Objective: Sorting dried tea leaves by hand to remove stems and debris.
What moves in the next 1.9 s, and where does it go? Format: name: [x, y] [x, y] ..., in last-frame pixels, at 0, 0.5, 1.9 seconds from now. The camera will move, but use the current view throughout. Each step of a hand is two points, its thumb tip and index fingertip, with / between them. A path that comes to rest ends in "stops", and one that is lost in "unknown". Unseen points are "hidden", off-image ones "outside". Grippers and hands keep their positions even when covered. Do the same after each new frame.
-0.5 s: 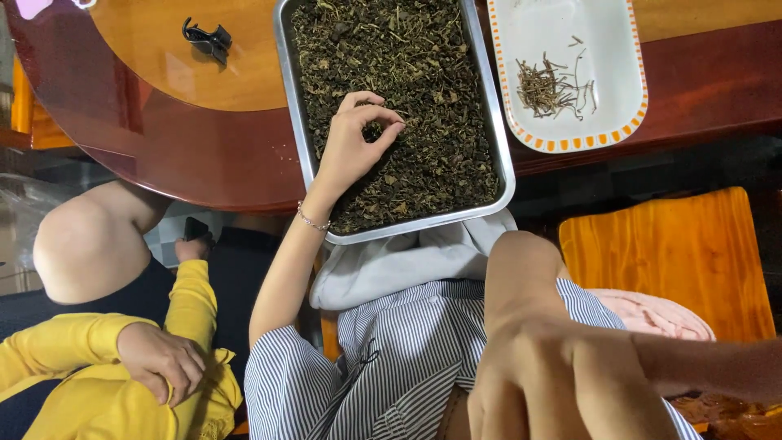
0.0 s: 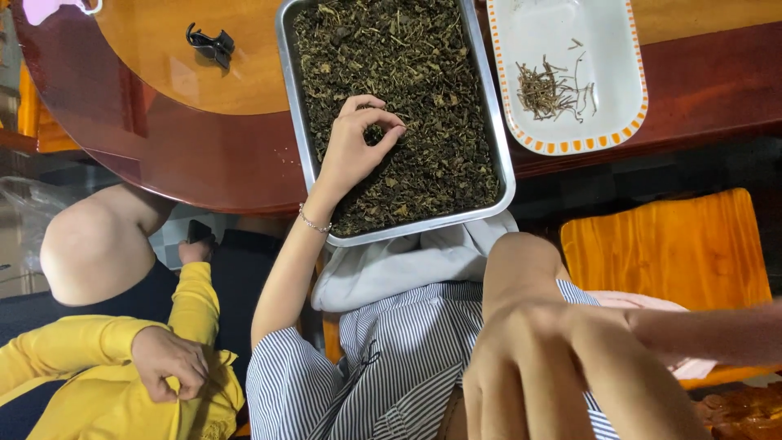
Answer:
left hand: [402, 130]/[403, 129] [400, 127]/[401, 123] [435, 163]/[445, 158]
right hand: [766, 346]/[638, 414] [406, 147]/[402, 121] [401, 140]/[396, 151]

